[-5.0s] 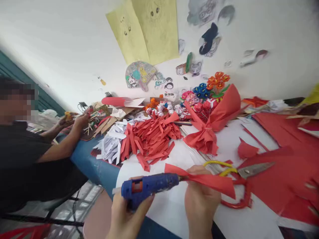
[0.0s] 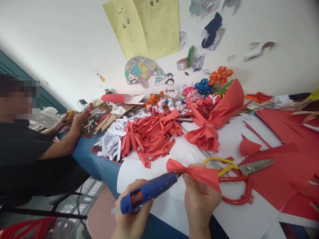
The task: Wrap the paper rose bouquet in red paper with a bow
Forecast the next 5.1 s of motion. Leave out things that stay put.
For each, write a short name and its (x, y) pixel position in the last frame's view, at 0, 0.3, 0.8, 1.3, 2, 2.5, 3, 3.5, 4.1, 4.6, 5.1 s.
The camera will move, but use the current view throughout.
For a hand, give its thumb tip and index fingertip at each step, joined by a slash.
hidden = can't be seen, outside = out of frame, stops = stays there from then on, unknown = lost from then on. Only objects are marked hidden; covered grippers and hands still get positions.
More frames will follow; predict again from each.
blue hot glue gun: (149, 191) (150, 194) hidden hidden (178, 176) (178, 168) (177, 168) (172, 162) stops
small red paper bow: (190, 171) (190, 170) (196, 172) (211, 176) (298, 237) outside (270, 228) (259, 226) (244, 224) (223, 212) (209, 215)
right hand: (185, 172)/(188, 171) (186, 172)/(189, 172) (190, 171)/(193, 172) (206, 174)/(207, 175) (282, 231)/(277, 236) outside/(283, 234) (264, 225)/(262, 223) (255, 225)/(256, 217) (238, 224)/(238, 214) (254, 235)/(272, 205) (235, 226)/(226, 204)

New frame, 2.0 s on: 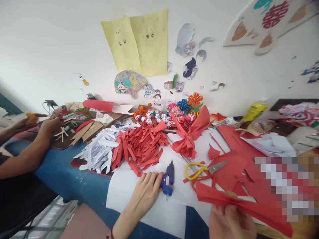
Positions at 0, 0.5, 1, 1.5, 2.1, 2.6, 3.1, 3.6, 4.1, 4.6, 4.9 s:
blue hot glue gun: (168, 181) (169, 174) (168, 174) (168, 169) stops
small red paper bow: (234, 202) (232, 205) (224, 202) (219, 203) (212, 202) (201, 198) (195, 200) (193, 204) stops
left hand: (160, 184)/(162, 174) (161, 178)/(164, 168) (161, 182)/(161, 168) (194, 212)/(187, 176) (202, 202)/(206, 198) (192, 195)/(196, 198) (187, 197)/(191, 200) (185, 201)/(188, 203) (186, 200)/(189, 205) stops
right hand: (228, 201)/(227, 206) (228, 205)/(229, 204) (221, 201)/(220, 202) (217, 202)/(217, 198) (209, 204)/(209, 198) (216, 207)/(224, 189) (208, 203)/(203, 190) (206, 205)/(201, 203) (207, 204)/(204, 208) (206, 202)/(202, 206) (207, 203)/(201, 207)

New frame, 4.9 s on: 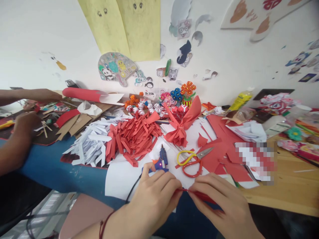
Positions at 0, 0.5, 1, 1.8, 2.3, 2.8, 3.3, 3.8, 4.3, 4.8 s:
left hand: (179, 186)/(181, 191) (179, 187)/(181, 193) (178, 193)/(181, 196) (178, 190)/(181, 193) (180, 188)/(180, 192) (179, 186)/(181, 188) (178, 185)/(179, 188) (179, 186)/(179, 190) (180, 191)/(182, 194) (180, 195)/(185, 197)
right hand: (196, 188)/(191, 191) (198, 192)/(193, 194) (202, 194)/(196, 195) (200, 194)/(192, 191) (199, 195)/(192, 193) (195, 189)/(190, 190) (194, 189)/(189, 190) (195, 189)/(189, 189) (196, 194)/(191, 194) (197, 198)/(192, 193)

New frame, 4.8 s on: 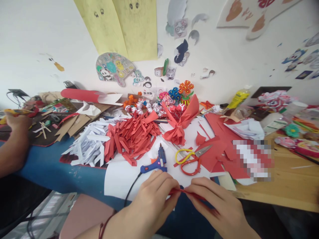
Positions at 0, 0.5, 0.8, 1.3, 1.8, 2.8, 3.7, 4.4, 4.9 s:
small red paper bow: (182, 191) (182, 191) (182, 193) (182, 193) (182, 183) (184, 147) (181, 142) (175, 126) (172, 126)
left hand: (177, 192)/(181, 193) (176, 193)/(181, 194) (176, 194)/(181, 195) (177, 194)/(182, 196) (177, 183)/(179, 184) (181, 148)/(181, 147) (179, 144)/(178, 142) (173, 127)/(172, 127) (171, 128)/(171, 127)
right hand: (194, 195)/(188, 190) (193, 196)/(187, 191) (192, 196)/(187, 191) (192, 196)/(187, 192) (190, 184)/(186, 182) (189, 148)/(186, 147) (186, 143)/(182, 142) (179, 127)/(176, 126) (178, 129)/(174, 126)

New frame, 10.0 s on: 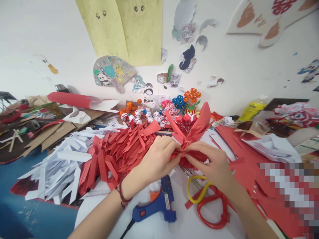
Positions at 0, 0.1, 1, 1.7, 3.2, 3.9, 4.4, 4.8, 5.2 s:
small red paper bow: (182, 151) (182, 151) (185, 154) (184, 153) (184, 151) (184, 151) (185, 152) (186, 156) (187, 157)
right hand: (188, 154)/(185, 152) (188, 154)/(185, 151) (194, 156)/(188, 155) (192, 154)/(187, 154) (189, 154)/(187, 152) (190, 154)/(186, 153) (190, 154)/(187, 154) (193, 157)/(188, 155) (194, 160)/(190, 157)

